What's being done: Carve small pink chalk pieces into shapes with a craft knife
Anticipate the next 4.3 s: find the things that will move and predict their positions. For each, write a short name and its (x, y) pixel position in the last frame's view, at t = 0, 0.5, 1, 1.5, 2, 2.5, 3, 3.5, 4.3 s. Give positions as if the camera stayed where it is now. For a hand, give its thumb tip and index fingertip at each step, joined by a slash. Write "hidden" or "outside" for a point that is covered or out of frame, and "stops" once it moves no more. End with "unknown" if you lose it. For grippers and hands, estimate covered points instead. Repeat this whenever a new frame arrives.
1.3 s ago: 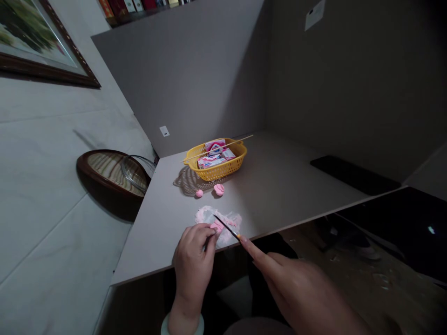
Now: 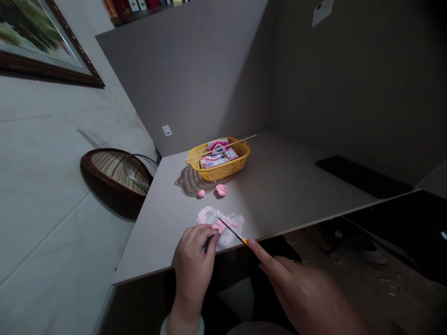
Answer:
craft knife with yellow handle: (242, 240) (238, 243) (238, 244) (237, 245) (238, 243) (233, 244) (234, 244) (228, 237) (228, 237)
right hand: (279, 272)/(248, 241) (272, 272)/(244, 244) (271, 280)/(243, 246) (278, 281)/(244, 247) (267, 268)/(239, 242) (268, 279)/(240, 248) (266, 278)/(235, 243) (254, 263)/(229, 233) (257, 261)/(229, 234)

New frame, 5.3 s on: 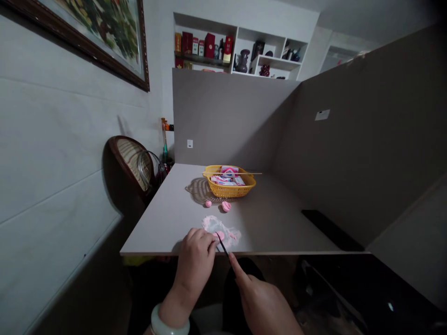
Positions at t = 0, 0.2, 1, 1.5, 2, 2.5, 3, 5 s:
craft knife with yellow handle: (228, 255) (226, 254) (222, 245) (222, 239) (220, 239) (222, 246) (221, 242) hidden
left hand: (214, 239)/(217, 245) (214, 238)/(217, 242) (212, 235)/(215, 238) (213, 234)/(215, 237) (213, 232)/(213, 233) stops
right hand: (250, 290)/(229, 256) (252, 291)/(228, 257) (244, 277)/(224, 247) (239, 266)/(222, 235) (237, 270)/(221, 237) (243, 280)/(223, 247) (237, 268)/(220, 238) unknown

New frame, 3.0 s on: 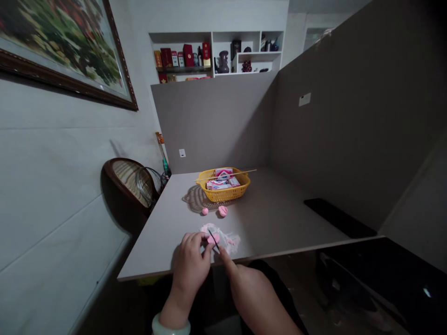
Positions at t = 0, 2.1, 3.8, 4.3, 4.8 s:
craft knife with yellow handle: (220, 250) hidden (219, 246) (222, 254) (226, 262)

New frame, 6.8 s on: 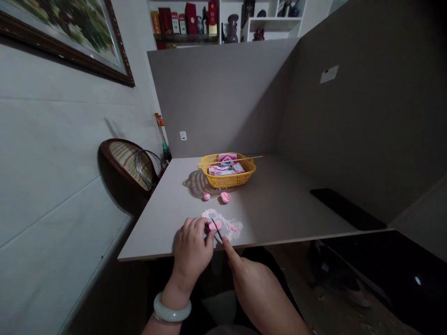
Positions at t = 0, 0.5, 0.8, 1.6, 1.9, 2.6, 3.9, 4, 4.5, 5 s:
craft knife with yellow handle: (223, 240) (226, 244) (220, 231) (223, 235) (227, 249) (215, 228) (223, 236) (222, 236) (221, 234) (220, 231)
right hand: (247, 278)/(225, 240) (249, 280)/(225, 242) (242, 264)/(220, 231) (246, 269)/(225, 235) (247, 278)/(226, 243) (216, 258)/(221, 243) (223, 271)/(224, 253) (220, 263)/(223, 246) (222, 265)/(225, 249) unknown

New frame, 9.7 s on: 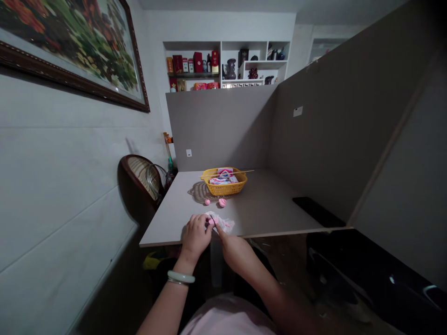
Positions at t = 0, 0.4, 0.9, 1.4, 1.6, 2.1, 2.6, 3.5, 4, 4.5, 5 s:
craft knife with yellow handle: (217, 225) (215, 223) (217, 226) (220, 231) (215, 224) (220, 231) (217, 225) (221, 234) stops
right hand: (218, 248)/(218, 237) (216, 245)/(218, 235) (224, 245)/(218, 229) (225, 248)/(220, 233) (218, 248)/(219, 237) (232, 250)/(221, 232) (228, 245)/(219, 226) (234, 255)/(222, 233) (234, 251)/(222, 231) stops

